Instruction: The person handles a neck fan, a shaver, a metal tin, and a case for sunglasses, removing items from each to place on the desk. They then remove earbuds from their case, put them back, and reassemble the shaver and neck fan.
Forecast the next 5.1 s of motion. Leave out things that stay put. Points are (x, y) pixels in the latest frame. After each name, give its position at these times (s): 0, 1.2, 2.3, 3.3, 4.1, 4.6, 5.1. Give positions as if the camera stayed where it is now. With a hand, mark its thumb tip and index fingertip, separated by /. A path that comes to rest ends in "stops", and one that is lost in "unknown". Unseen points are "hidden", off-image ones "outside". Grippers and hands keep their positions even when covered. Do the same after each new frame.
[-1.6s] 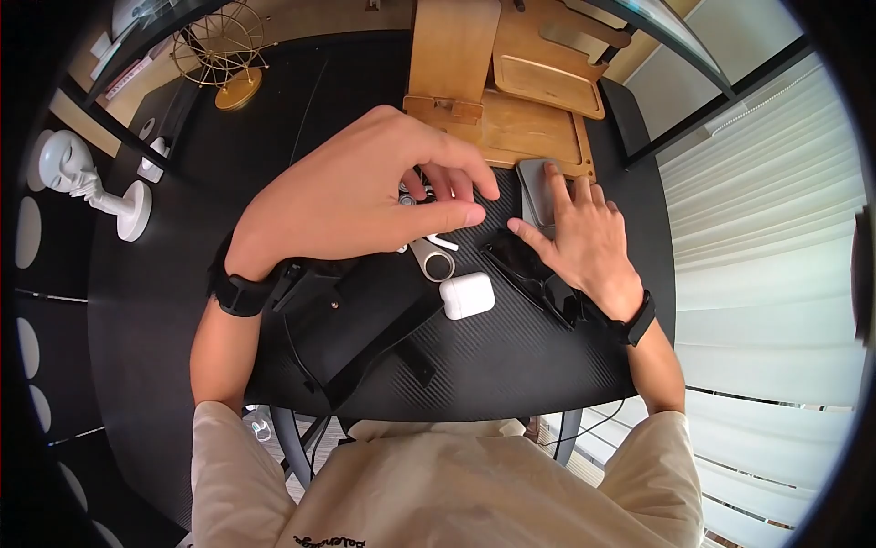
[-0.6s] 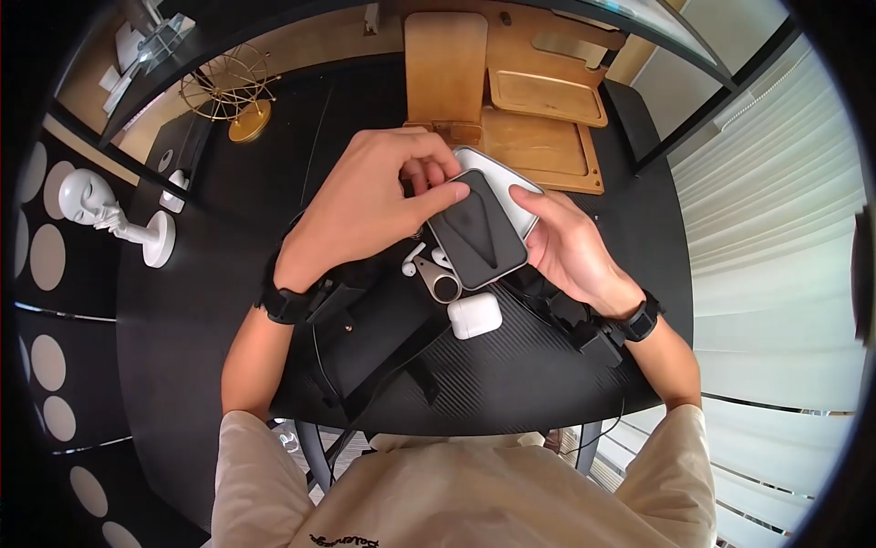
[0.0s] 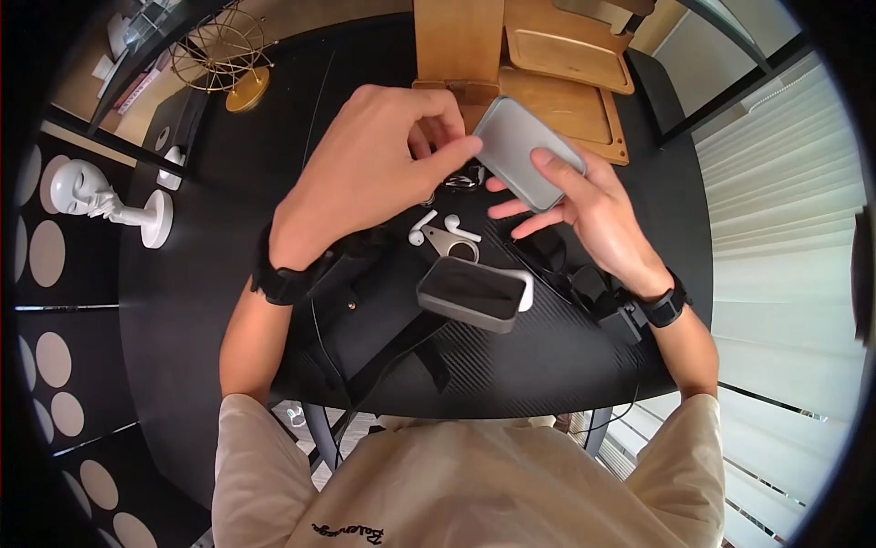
metal tin base with black foam insert: (471, 293) (491, 238) (487, 207) (450, 105) (488, 202) (496, 200) (498, 211)
silver metal tin lid: (527, 153) (532, 179) stops
teardrop-shaped metal ring tool: (453, 245) (453, 245) (453, 245) (460, 279) (562, 171) (544, 174) (521, 203)
left hand: (467, 150)/(449, 147) (477, 243)/(469, 228) (507, 199)/(510, 186) (433, 73)/(479, 72) (479, 162)/(523, 182) (472, 157)/(533, 179) (476, 165)/(533, 187)
right hand: (539, 144)/(506, 146) (556, 192)/(551, 167) (545, 266)/(543, 238) (484, 295)/(488, 283) (567, 141)/(550, 163) (563, 182)/(540, 146) (533, 195)/(524, 164)

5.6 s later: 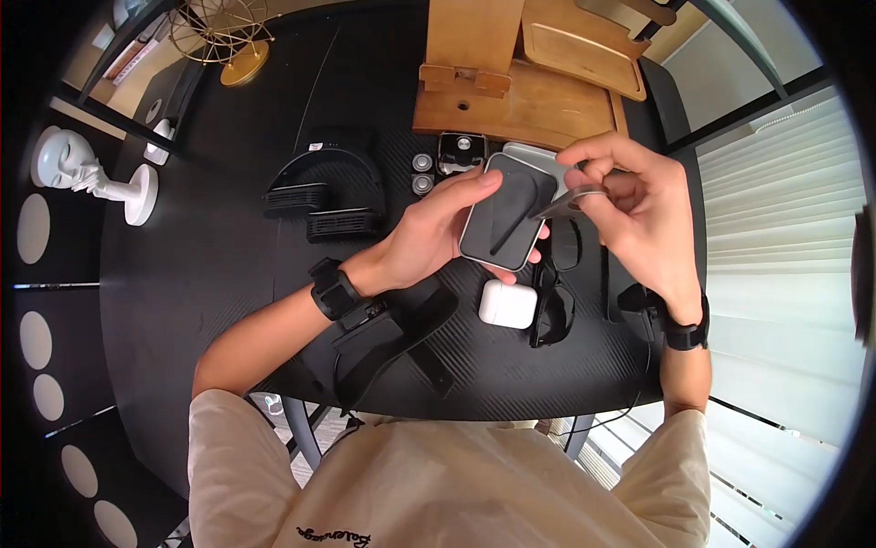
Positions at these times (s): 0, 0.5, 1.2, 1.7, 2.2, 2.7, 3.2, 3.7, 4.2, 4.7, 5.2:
metal tin base with black foam insert: (508, 211) (505, 213) (500, 223) (498, 226) (499, 223) (508, 212) (508, 216) (484, 165) (515, 229) (510, 255) (500, 235)
silver metal tin lid: (541, 167) (541, 167) (541, 167) (541, 167) (541, 167) (541, 167) (541, 167) (541, 167) (541, 167) (562, 193) (613, 165)
teardrop-shaped metal ring tool: (568, 201) (547, 195) (500, 232) (497, 239) (502, 238) (507, 211) (509, 215) (490, 154) (523, 223) (520, 252) (509, 226)
left hand: (489, 159)/(544, 191) (486, 162)/(542, 194) (491, 170)/(533, 204) (486, 174)/(527, 188) (481, 169)/(525, 167) (500, 167)/(534, 183) (507, 181)/(533, 183) (500, 147)/(515, 135) (541, 243)/(546, 209) (529, 275)/(539, 243) (521, 247)/(530, 227)
right hand: (589, 196)/(572, 169) (561, 204)/(554, 178) (516, 223)/(510, 196) (509, 235)/(508, 205) (520, 231)/(514, 196) (532, 204)/(525, 166) (531, 202)/(523, 165) (558, 169)/(554, 142) (581, 175)/(577, 152) (581, 179)/(580, 167) (605, 201)/(600, 209)

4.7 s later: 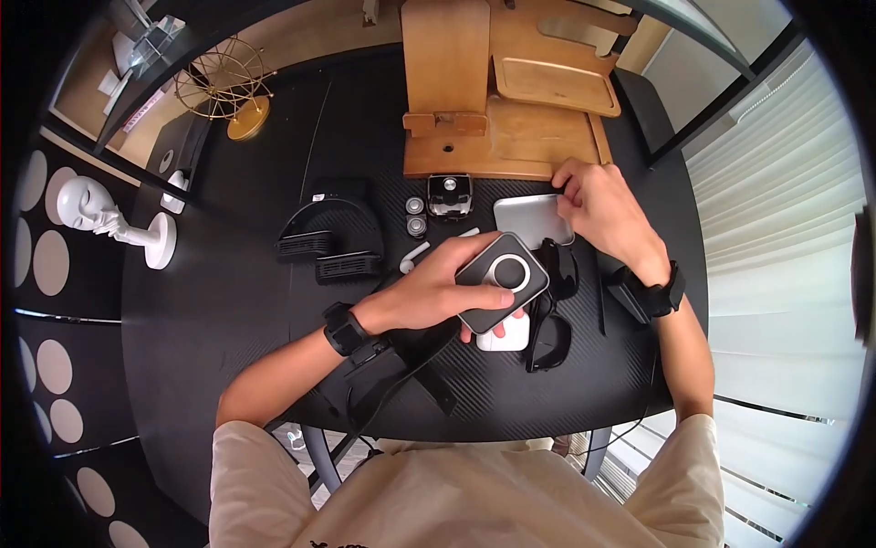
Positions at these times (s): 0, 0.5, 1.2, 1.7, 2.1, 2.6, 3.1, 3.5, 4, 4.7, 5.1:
metal tin base with black foam insert: (498, 282) (487, 264) (488, 266) (488, 264) (487, 263) (487, 260) (486, 257) stops
silver metal tin lid: (534, 221) (573, 192) (577, 201) (578, 203) (577, 204) (587, 201) (577, 210) (571, 214) (570, 222) (586, 238) (582, 238)
teardrop-shaped metal ring tool: (504, 278) (493, 256) (494, 259) (493, 257) (493, 255) (491, 252) (488, 250) stops
left hand: (515, 299)/(526, 268) (506, 274)/(515, 255) (508, 273)/(514, 256) (508, 273)/(514, 255) (507, 270)/(515, 252) (505, 267)/(514, 247) (501, 259)/(509, 241) (500, 260)/(509, 242) (499, 256)/(510, 240) (494, 247)/(510, 227) (493, 244)/(513, 226)
right hand: (565, 202)/(563, 191) (587, 220)/(584, 229) (604, 226)/(566, 192) (615, 192)/(568, 190) (618, 216)/(559, 189) (621, 218)/(550, 194) (617, 239)/(544, 205) (616, 243)/(544, 203) (610, 243)/(543, 203) (609, 254)/(551, 193) (608, 252)/(548, 194)

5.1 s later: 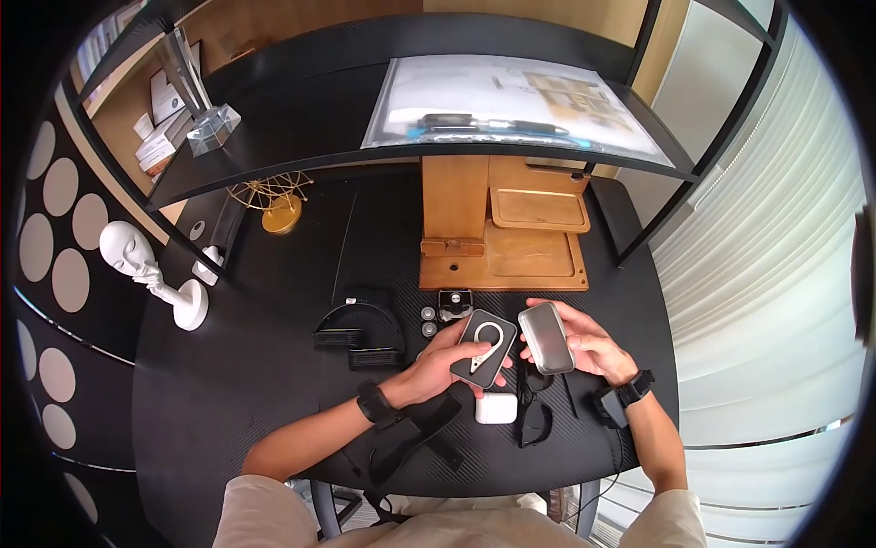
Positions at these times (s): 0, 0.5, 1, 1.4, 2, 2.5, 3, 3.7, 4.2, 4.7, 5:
metal tin base with black foam insert: (483, 349) (483, 348) (489, 347) (492, 348) (490, 341) (487, 331) (476, 328) (474, 339) (476, 341) stops
silver metal tin lid: (546, 338) (545, 341) (546, 341) (547, 346) (542, 339) (535, 329) (493, 332) (477, 340) stops
teardrop-shaped metal ring tool: (485, 344) (485, 342) (490, 341) (492, 341) (491, 336) (487, 328) (479, 325) hidden hidden hidden hidden
left hand: (487, 343)/(502, 329) (486, 342)/(501, 326) (487, 344)/(504, 321) (491, 346)/(507, 320) (490, 345)/(502, 318) (487, 352)/(493, 309) (481, 338)/(489, 301) (480, 343)/(490, 309) (487, 336)/(494, 315) (487, 339)/(496, 320) (499, 371)/(495, 324)
right hand: (569, 344)/(528, 304) (568, 345)/(529, 304) (566, 348)/(530, 303) (563, 350)/(528, 304) (563, 344)/(518, 307) (558, 337)/(521, 294) (494, 359)/(491, 293) (486, 374)/(486, 297) (487, 376)/(487, 297) (490, 378)/(490, 300) (489, 386)/(485, 303)

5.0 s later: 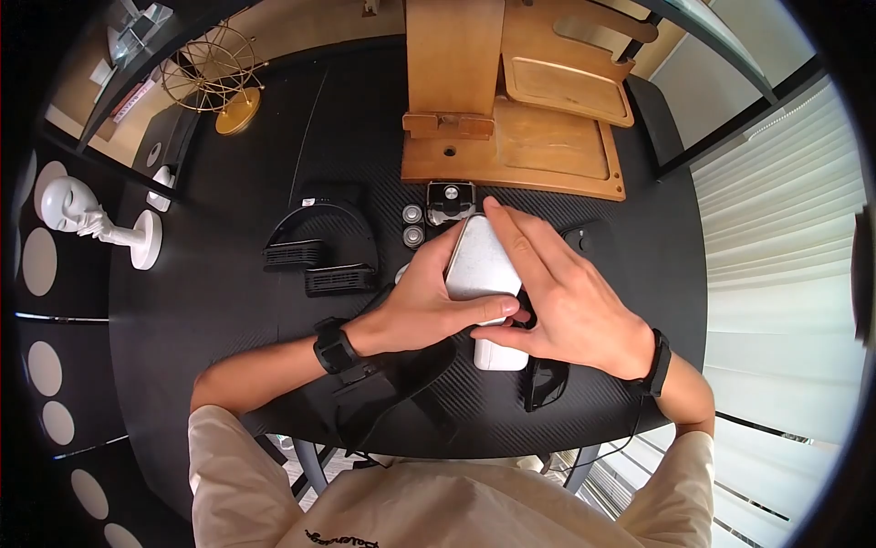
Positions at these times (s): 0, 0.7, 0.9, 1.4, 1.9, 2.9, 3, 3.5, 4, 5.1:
metal tin base with black foam insert: (482, 269) (494, 312) (497, 317) (596, 154) (570, 145) (585, 139) stops
silver metal tin lid: (485, 269) (494, 309) (497, 314) (596, 150) (569, 143) (585, 137) stops
black sunglasses: (546, 362) (546, 362) (546, 362) (546, 362) (546, 362) (546, 362) (546, 362) (546, 362) (550, 349) (529, 278)
left hand: (511, 306)/(507, 234) (521, 324)/(517, 293) (524, 324)/(522, 301) (505, 274)/(525, 274) (512, 294)/(526, 289) (516, 302)/(527, 292) (516, 302)/(527, 292) (515, 309)/(524, 308) (516, 311)/(516, 319) (506, 282)/(500, 300)
right hand: (495, 325)/(496, 202) (515, 350)/(481, 249) (524, 354)/(490, 265) (595, 171)/(623, 144) (596, 183)/(597, 161) (588, 181)/(581, 146) (587, 184)/(582, 145) (572, 226)/(564, 188) (562, 349)/(536, 287) (557, 270)/(565, 217)

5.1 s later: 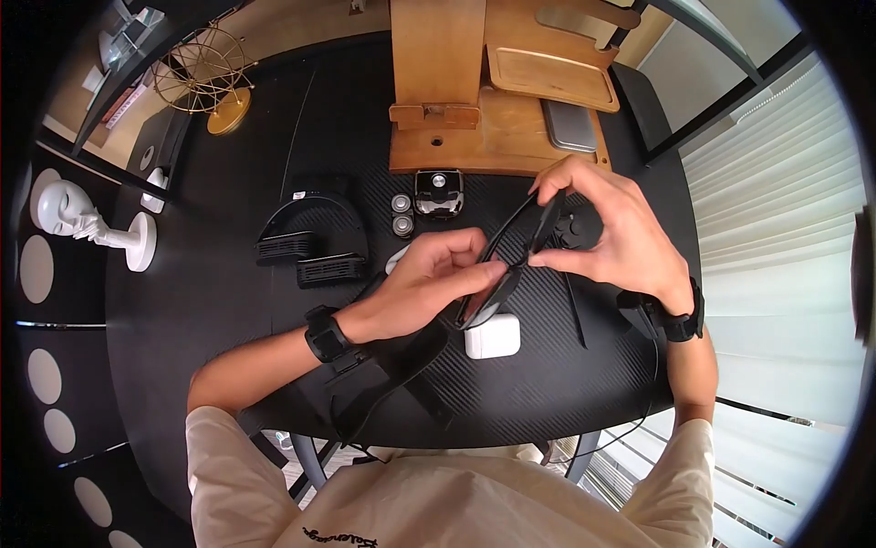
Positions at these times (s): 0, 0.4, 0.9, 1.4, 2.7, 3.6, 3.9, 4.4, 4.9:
black sunglasses: (516, 259) (535, 238) (535, 233) (540, 231) (559, 217) (537, 245) (513, 290) (493, 274) (506, 245)
left hand: (494, 265)/(489, 283) (498, 290)/(510, 299) (498, 318)/(519, 297) (503, 329)/(523, 307) (501, 298)/(508, 292) (509, 316)/(501, 312) (501, 327)/(504, 298) (485, 272)/(501, 287) (436, 213)/(496, 290)
right hand: (545, 251)/(550, 198) (554, 231)/(547, 181) (548, 225)/(541, 144) (548, 220)/(544, 147) (560, 200)/(576, 97) (552, 229)/(549, 140) (546, 255)/(520, 199) (536, 245)/(511, 196) (536, 241)/(518, 195)

